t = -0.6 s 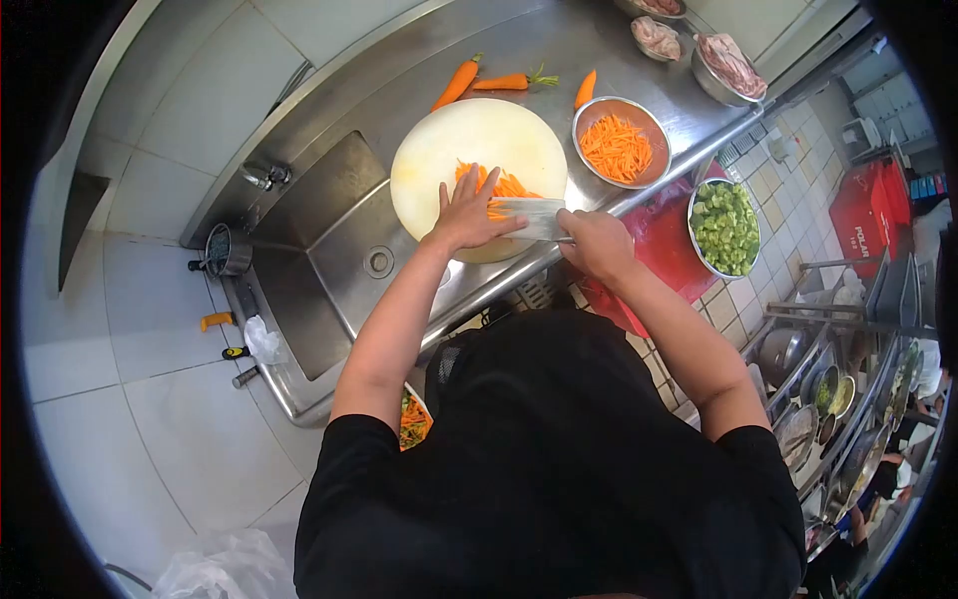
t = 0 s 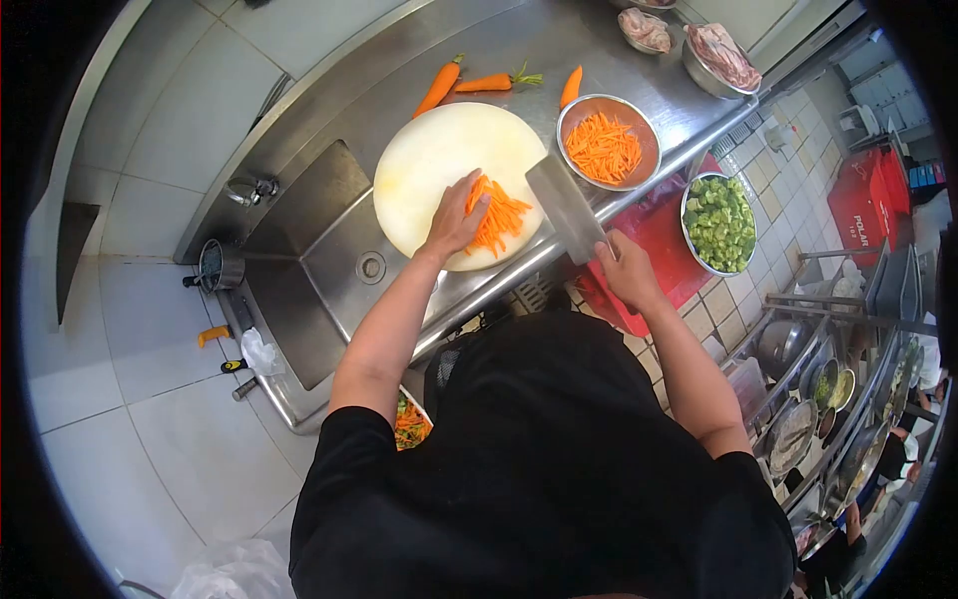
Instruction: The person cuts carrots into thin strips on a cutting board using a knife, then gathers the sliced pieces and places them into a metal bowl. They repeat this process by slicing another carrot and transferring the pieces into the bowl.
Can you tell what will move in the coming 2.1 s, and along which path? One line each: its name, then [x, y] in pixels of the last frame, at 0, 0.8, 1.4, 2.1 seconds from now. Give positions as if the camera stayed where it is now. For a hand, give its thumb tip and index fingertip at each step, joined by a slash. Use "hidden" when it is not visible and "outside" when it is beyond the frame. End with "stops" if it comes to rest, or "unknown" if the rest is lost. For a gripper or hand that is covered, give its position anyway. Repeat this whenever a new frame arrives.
steel cleaver: [567, 211] [491, 217] [638, 163] [664, 170]
bunch of carrot strips: [495, 214] [461, 191] [606, 125] hidden
left hand: [490, 198]/[481, 173] [479, 194]/[465, 178] [616, 134]/[613, 117] [636, 123]/[637, 102]
right hand: [600, 245]/[607, 246] [505, 238]/[512, 246] [649, 181]/[645, 190] [680, 199]/[679, 208]

